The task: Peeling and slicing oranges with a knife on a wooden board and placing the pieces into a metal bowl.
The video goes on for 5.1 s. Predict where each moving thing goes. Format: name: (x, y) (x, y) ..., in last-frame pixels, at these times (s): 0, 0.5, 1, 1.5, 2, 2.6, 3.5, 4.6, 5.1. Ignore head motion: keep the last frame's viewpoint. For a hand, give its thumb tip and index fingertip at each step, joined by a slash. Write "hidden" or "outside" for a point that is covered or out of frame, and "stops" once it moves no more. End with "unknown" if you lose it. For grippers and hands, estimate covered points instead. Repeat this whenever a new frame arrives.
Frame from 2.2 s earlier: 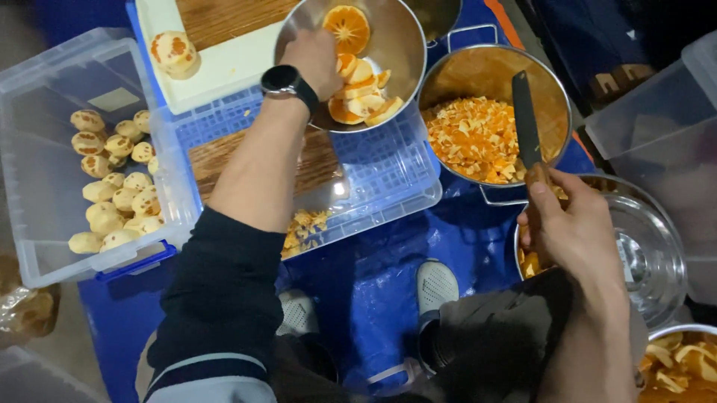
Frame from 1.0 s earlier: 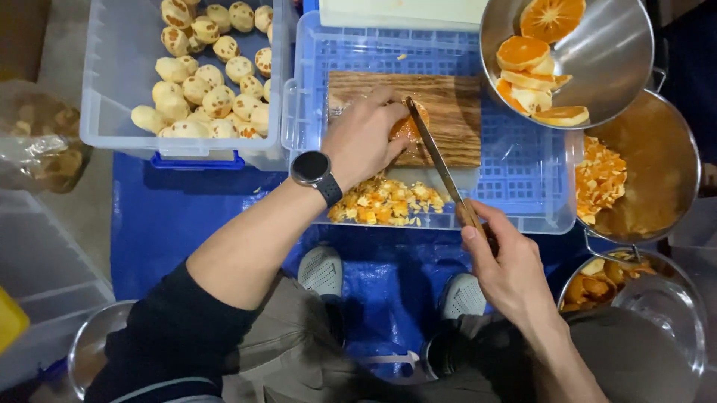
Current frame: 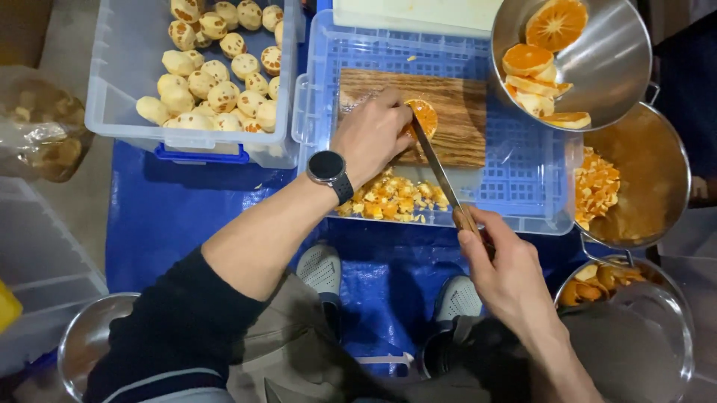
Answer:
wooden-handled knife: (445, 182) (445, 187) (490, 212) (465, 174) (444, 160) (445, 190) (483, 192) (674, 204) (709, 246)
round orange slice: (418, 120) (419, 120) (423, 129) (424, 128) (426, 128) (425, 128) (432, 126) hidden hidden
left hand: (412, 137)/(400, 127) (413, 143)/(397, 128) (397, 140)/(428, 116) (428, 153)/(427, 117) (423, 148)/(423, 129) (409, 150)/(410, 128) (442, 138)/(438, 93) outside/(713, 97) (627, 81)/(661, 70)
right hand: (466, 234)/(461, 213) (467, 236)/(462, 219) (508, 257)/(498, 236) (477, 229)/(480, 205) (451, 209)/(451, 191) (457, 243)/(458, 223) (491, 233)/(487, 218) (663, 245)/(660, 224) (709, 274)/(698, 263)

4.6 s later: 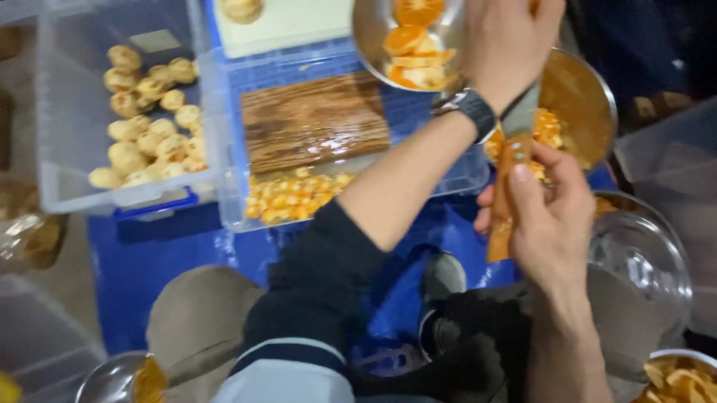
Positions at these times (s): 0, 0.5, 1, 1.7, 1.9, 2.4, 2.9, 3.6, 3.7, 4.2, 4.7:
wooden-handled knife: (519, 125) (596, 154) (576, 149) (399, 154) (360, 163) (328, 146) (357, 179) (335, 177) (352, 194) (381, 187) (352, 156)
round orange slice: (404, 39) (404, 39) (402, 27) (313, 123) (309, 123) (309, 120) (311, 120) stops
left hand: outside/(535, 21) (486, 29)/(509, 10) (387, 26)/(385, 4) (302, 113)/(303, 97) (313, 140)/(307, 119) (318, 139)/(309, 122) (324, 140)/(295, 125) (323, 138)/(309, 123) (324, 137)/(311, 119) (302, 143)/(313, 111) (328, 147)/(305, 116)
right hand: (517, 165)/(521, 147) (599, 181)/(597, 174) (579, 176)/(579, 168) (422, 197)/(419, 172) (384, 198)/(381, 179) (343, 174)/(346, 160) (375, 218)/(379, 208) (351, 220)/(358, 204) (373, 235)/(377, 218) (394, 221)/(394, 205) (364, 193)/(374, 175)

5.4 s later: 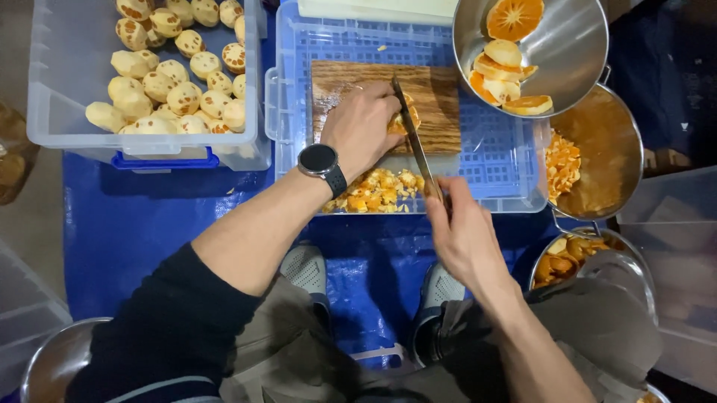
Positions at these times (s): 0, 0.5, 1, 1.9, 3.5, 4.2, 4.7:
wooden-handled knife: (420, 159) (430, 162) (417, 171) (420, 177) (708, 185) (684, 204) (682, 192)
orange end piece: (503, 53) (503, 53) (503, 53) (503, 53) (503, 53) (504, 54) (465, 76)
left hand: (406, 134)/(397, 111) (395, 143)/(391, 106) (386, 137)/(380, 118) (393, 131)/(383, 114) unknown
right hand: (427, 203)/(425, 190) (439, 203)/(441, 184) (428, 218)/(432, 199) (434, 220)/(435, 203) (696, 211)/(691, 197) (685, 223)/(677, 215) (681, 213)/(680, 203)

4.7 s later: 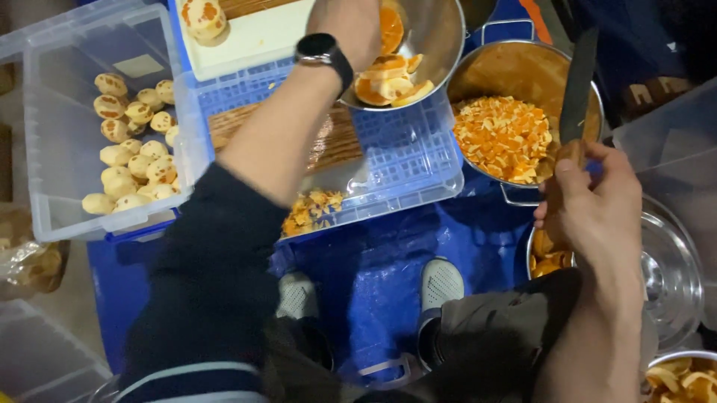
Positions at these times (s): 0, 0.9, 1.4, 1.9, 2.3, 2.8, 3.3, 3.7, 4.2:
wooden-handled knife: (570, 137) (322, 186) (303, 184) (304, 196) (282, 183) (366, 203) (357, 184) (328, 176) (329, 179)
orange end piece: (358, 82) (285, 148) (282, 148) (290, 143) (292, 142) (276, 147) (306, 144) stops
left hand: (369, 25)/(364, 20) (277, 146)/(267, 146) (274, 143)/(255, 151) (263, 149)/(263, 149) (270, 147)/(267, 147) (244, 159)/(269, 116) (299, 170)/(299, 139) (303, 170)/(293, 145) (305, 165)/(291, 149)
right hand: (570, 160)/(579, 148) (345, 225)/(348, 201) (322, 217)/(328, 199) (327, 241)/(333, 216) (298, 225)/(307, 202) (391, 242)/(385, 216) (373, 219)/(377, 197) (338, 216)/(347, 192) (341, 222)/(350, 196)

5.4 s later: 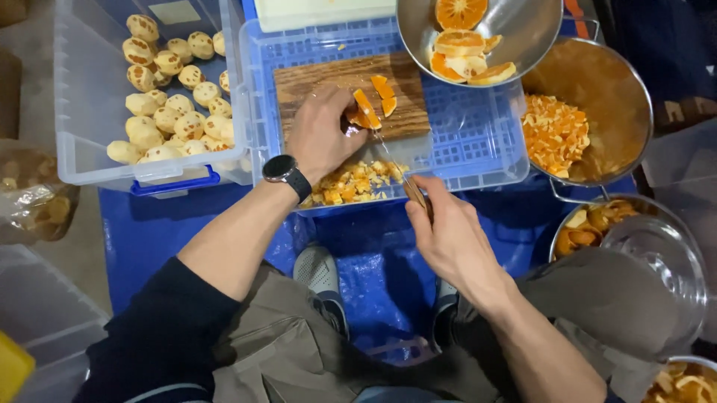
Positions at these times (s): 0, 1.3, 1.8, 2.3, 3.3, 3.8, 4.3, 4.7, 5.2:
wooden-handled knife: (391, 160) (449, 167) (435, 175) (394, 168) (386, 151) (361, 149) (371, 166) (375, 173) (369, 166)
round orange slice: (459, 43) (459, 43) (470, 46) (469, 11) (331, 118) (337, 115) stops
left hand: (365, 134)/(350, 113) (438, 42)/(441, 28) (458, 28)/(464, 30) (469, 1)/outside (324, 132)/(315, 107) (342, 134)/(335, 116) (347, 138)/(338, 119) stops
right hand: (411, 208)/(410, 185) (463, 197)/(458, 173) (455, 207)/(444, 184) (411, 192)/(404, 172) (406, 189)/(406, 168) (373, 187)/(377, 168) (382, 209)/(388, 187) (387, 214)/(393, 192) (381, 206)/(386, 184)

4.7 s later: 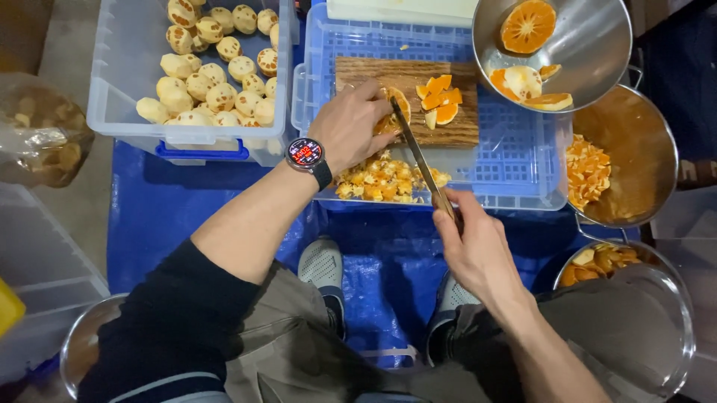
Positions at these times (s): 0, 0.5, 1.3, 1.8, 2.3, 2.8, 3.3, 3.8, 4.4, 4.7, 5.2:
wooden-handled knife: (427, 174) (421, 165) (406, 165) (417, 184) (453, 159) (459, 168) (446, 158) (424, 153) (426, 158) (440, 156) (407, 163)
left hand: (395, 135)/(387, 115) (393, 135)/(386, 113) (385, 131)/(369, 115) (388, 131)/(370, 114) (394, 129)/(390, 98) (390, 135)/(408, 93) (403, 135)/(401, 90) (407, 133)/(397, 110) (405, 125)/(394, 114) (405, 132)/(396, 103) (387, 128)/(376, 113)
right hand: (435, 216)/(438, 195) (428, 208)/(432, 187) (419, 206)/(421, 191) (431, 225)/(429, 206) (464, 204)/(466, 181) (472, 212)/(472, 192) (452, 203)/(456, 182) (433, 191)/(433, 185) (435, 196)/(433, 188) (445, 192)/(446, 181) (417, 201)/(419, 197)

